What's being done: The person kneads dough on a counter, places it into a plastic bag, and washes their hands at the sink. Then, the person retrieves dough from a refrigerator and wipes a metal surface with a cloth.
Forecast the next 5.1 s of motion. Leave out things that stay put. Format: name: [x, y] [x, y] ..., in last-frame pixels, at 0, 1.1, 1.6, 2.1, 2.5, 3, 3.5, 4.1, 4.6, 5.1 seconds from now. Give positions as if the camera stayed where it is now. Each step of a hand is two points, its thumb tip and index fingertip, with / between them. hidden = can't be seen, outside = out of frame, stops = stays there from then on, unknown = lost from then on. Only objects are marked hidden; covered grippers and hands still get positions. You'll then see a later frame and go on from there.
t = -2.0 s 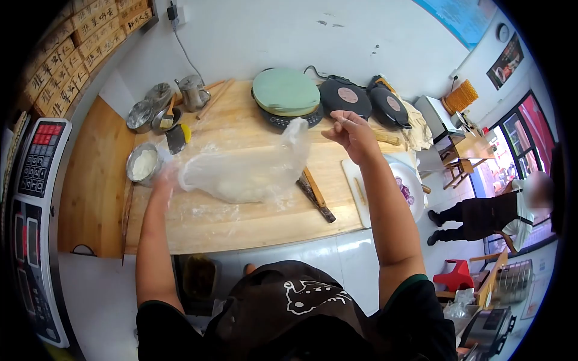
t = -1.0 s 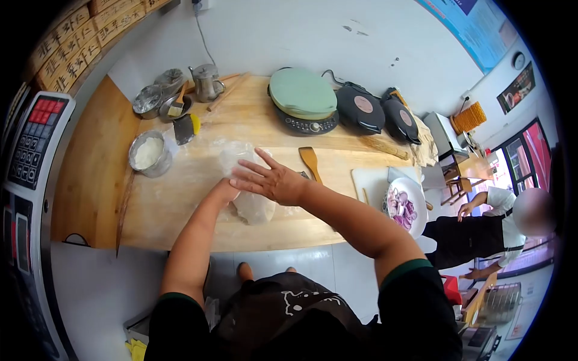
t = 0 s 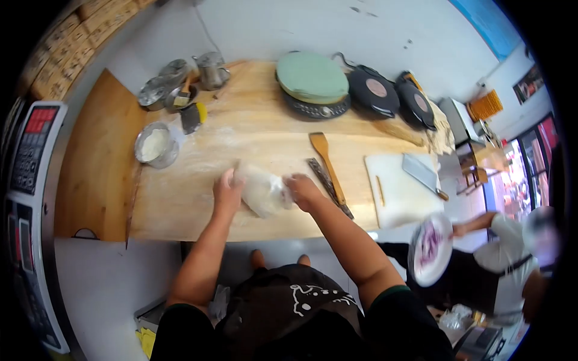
dough in clear plastic bag: [263, 190] [134, 196] [139, 180] hidden hidden hidden hidden hidden hidden hidden
left hand: [249, 180]/[242, 173] [156, 216]/[141, 197] [148, 204]/[142, 183] [325, 278]/[353, 218] [438, 257]/[457, 196] [397, 264]/[401, 253] [435, 299]/[440, 287] [456, 292]/[460, 289] [448, 322]/[452, 323] [451, 315]/[454, 312]
right hand: [284, 183]/[281, 184] [248, 208]/[244, 202] [317, 219]/[315, 215] [519, 310]/[522, 294] unknown

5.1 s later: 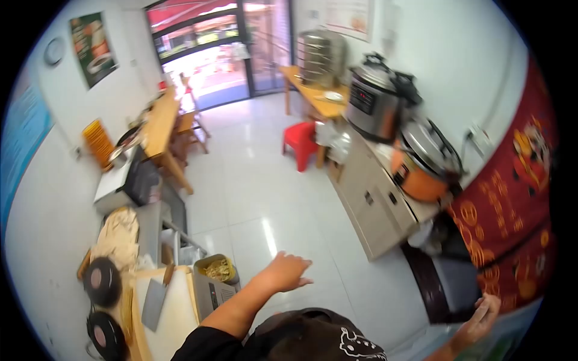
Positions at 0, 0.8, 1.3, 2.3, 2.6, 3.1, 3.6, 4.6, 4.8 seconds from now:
left hand: [309, 281]/[308, 263] [267, 285]/[262, 269] [270, 282]/[266, 266] [229, 297]/[233, 297] [288, 277]/[286, 278] [345, 290]/[341, 289] [349, 259]/[344, 260] [419, 274]/[414, 273] [436, 264]/[431, 263]
right hand: [485, 303]/[483, 298] [417, 269]/[416, 269] [401, 282]/[404, 282] outside outside outside outside [445, 343]/[443, 345] [474, 309]/[470, 311]

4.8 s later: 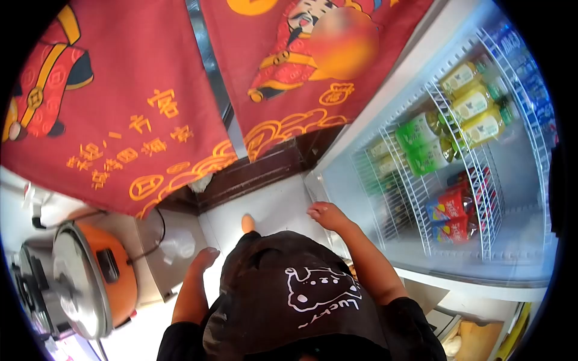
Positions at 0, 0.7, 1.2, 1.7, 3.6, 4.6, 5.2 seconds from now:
red curtain panel with fortune god and couplet: [113, 108] [115, 82] outside hidden hidden hidden hidden
red curtain panel with kitchen lettering: [303, 68] [389, 98] [449, 117] [358, 93] hidden hidden hidden
chrome faucet handle: hidden hidden [373, 24] [373, 24] [377, 38] [382, 43] [382, 43]
left hand: [218, 251]/[217, 251] [193, 71]/[200, 77] [235, 11]/[237, 13] outside [367, 18]/[366, 19] [366, 29]/[365, 32] [363, 36]/[363, 37]
right hand: [310, 212]/[311, 212] [394, 32]/[394, 28] outside outside [375, 30]/[374, 31] [361, 25]/[358, 26] [359, 17]/[355, 19]

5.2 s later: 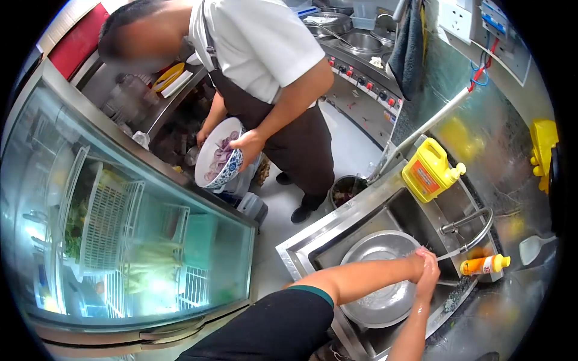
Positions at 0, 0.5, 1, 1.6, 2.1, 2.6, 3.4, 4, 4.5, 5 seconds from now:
left hand: [424, 278]/[424, 273] [442, 254]/[439, 254] [433, 261]/[434, 256] [435, 259]/[441, 266] [444, 262]/[448, 262] [435, 245]/[438, 251] [422, 235]/[418, 244] [414, 289]/[429, 278] [419, 278]/[432, 269] [431, 249]/[437, 259]
right hand: [429, 258]/[419, 256] [441, 261]/[435, 251] [436, 251]/[430, 248] [432, 265]/[436, 259] [436, 258]/[440, 254] [428, 249]/[427, 239] [417, 273]/[428, 262] [425, 258]/[421, 258] [434, 253]/[426, 251] [429, 249]/[423, 255]

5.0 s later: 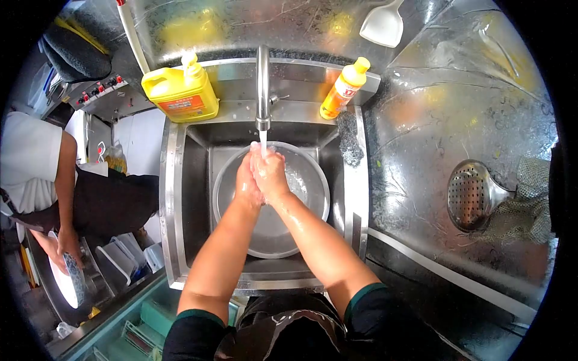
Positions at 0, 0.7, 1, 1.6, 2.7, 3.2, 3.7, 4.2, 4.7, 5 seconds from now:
left hand: [254, 148]/[274, 146] [264, 166]/[289, 162] [280, 148]/[278, 144] [266, 135]/[259, 147] [226, 141]/[231, 158] [257, 152]/[245, 159] [249, 125]/[252, 135] [274, 159]/[274, 141] [265, 208]/[266, 186] [270, 212]/[271, 190]
right hand: [253, 150]/[256, 159] [262, 127]/[254, 127] [268, 129]/[267, 122] [271, 80]/[284, 91] [240, 177]/[243, 151] [285, 107]/[283, 92] [271, 121]/[270, 120] [287, 137]/[273, 142] [285, 75]/[269, 85] [254, 183]/[249, 171]

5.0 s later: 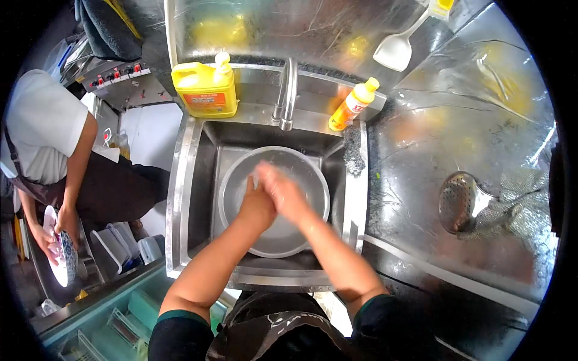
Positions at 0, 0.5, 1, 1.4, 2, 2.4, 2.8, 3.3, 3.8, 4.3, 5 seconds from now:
left hand: [276, 210]/[279, 190] [276, 231]/[271, 213] [278, 292]/[269, 273] [216, 351]/[210, 341] [269, 360]/[271, 359] [274, 350]/[278, 348] outside outside outside outside/[352, 353] [337, 338]/[347, 335]
right hand: [268, 179]/[263, 168] [303, 200]/[302, 191] [311, 213]/[308, 197] outside unknown

